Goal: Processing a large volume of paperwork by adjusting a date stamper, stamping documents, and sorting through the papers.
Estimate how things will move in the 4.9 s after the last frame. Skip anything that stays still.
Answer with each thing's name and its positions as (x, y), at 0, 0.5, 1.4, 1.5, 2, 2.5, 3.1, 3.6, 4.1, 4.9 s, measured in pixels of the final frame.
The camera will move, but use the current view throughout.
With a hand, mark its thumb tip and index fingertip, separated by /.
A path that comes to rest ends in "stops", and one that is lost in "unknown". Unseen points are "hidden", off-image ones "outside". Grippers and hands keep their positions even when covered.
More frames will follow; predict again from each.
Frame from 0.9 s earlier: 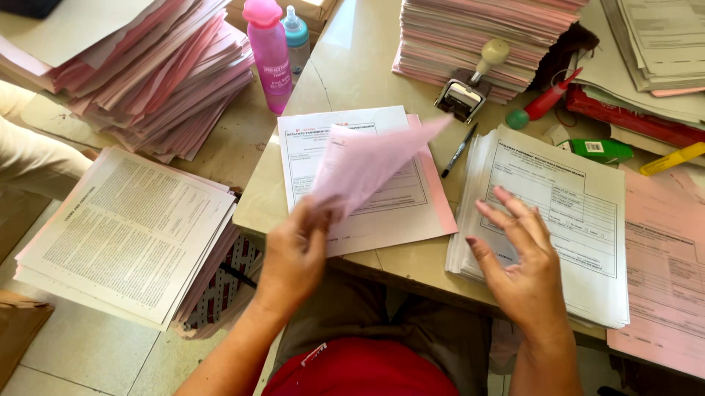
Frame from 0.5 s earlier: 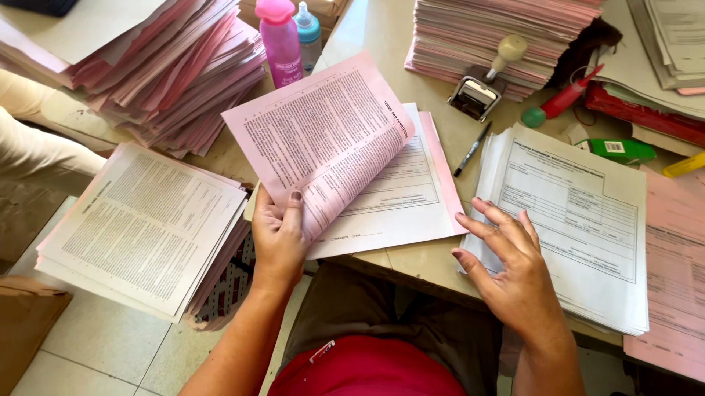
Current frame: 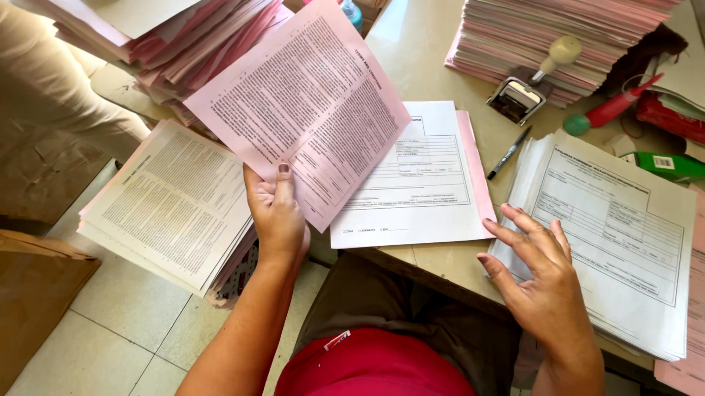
set of pink and white forms: (300, 112) (383, 135) (401, 170) (404, 167) (430, 144) (391, 99) (405, 172) (434, 157) (126, 180) (179, 208)
left hand: (282, 164)/(262, 139) (364, 187)/(408, 164) (419, 250)/(428, 219) (421, 255)/(425, 219) (369, 149)/(359, 124) (380, 147)/(387, 139) (314, 178)/(291, 117) (344, 194)/(346, 180) (121, 213)/(111, 213) (318, 263)/(303, 188)
right hand: (482, 260)/(487, 227) (497, 227)/(520, 182) (464, 175)/(476, 144) (453, 175)/(445, 151) (479, 162)/(490, 121) (375, 229)/(427, 165) (489, 201)/(483, 167) (457, 208)/(467, 175) (449, 227)/(455, 191) (396, 266)/(405, 220)

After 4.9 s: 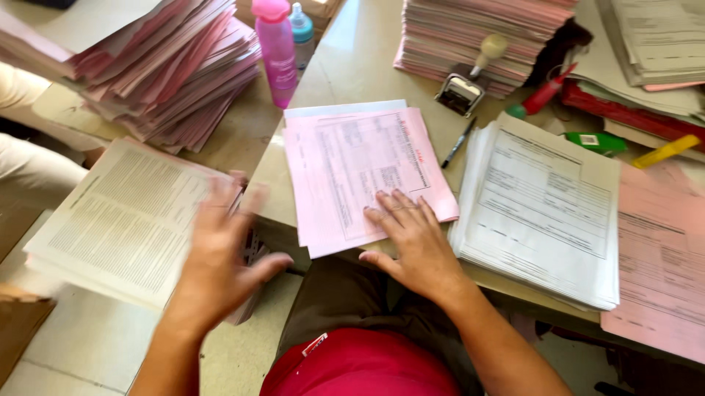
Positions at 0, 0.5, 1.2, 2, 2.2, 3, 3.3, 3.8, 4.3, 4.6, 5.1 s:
bunch of pink forms: (369, 176) (363, 172) (348, 148) (327, 126) (342, 152) (344, 143) (335, 194) (305, 121) (287, 110) (362, 106) (353, 182)
left hand: (286, 262)/(263, 189) (322, 248)/(341, 216) (309, 202)/(331, 193) (282, 173)/(237, 141) (309, 197)/(326, 204) (311, 194)/(329, 200) (340, 290)/(350, 242) (267, 141)/(188, 74) (249, 128)/(192, 65) (292, 206)/(334, 195) (345, 250)/(369, 218)
right hand: (363, 257)/(368, 212) (375, 231)/(364, 214) (362, 253)/(362, 222) (352, 263)/(368, 204) (379, 252)/(370, 238) (373, 258)/(373, 229) (411, 234)/(392, 227) (359, 262)/(369, 204) (387, 257)/(372, 237) (407, 238)/(380, 229) (435, 197)/(417, 189)

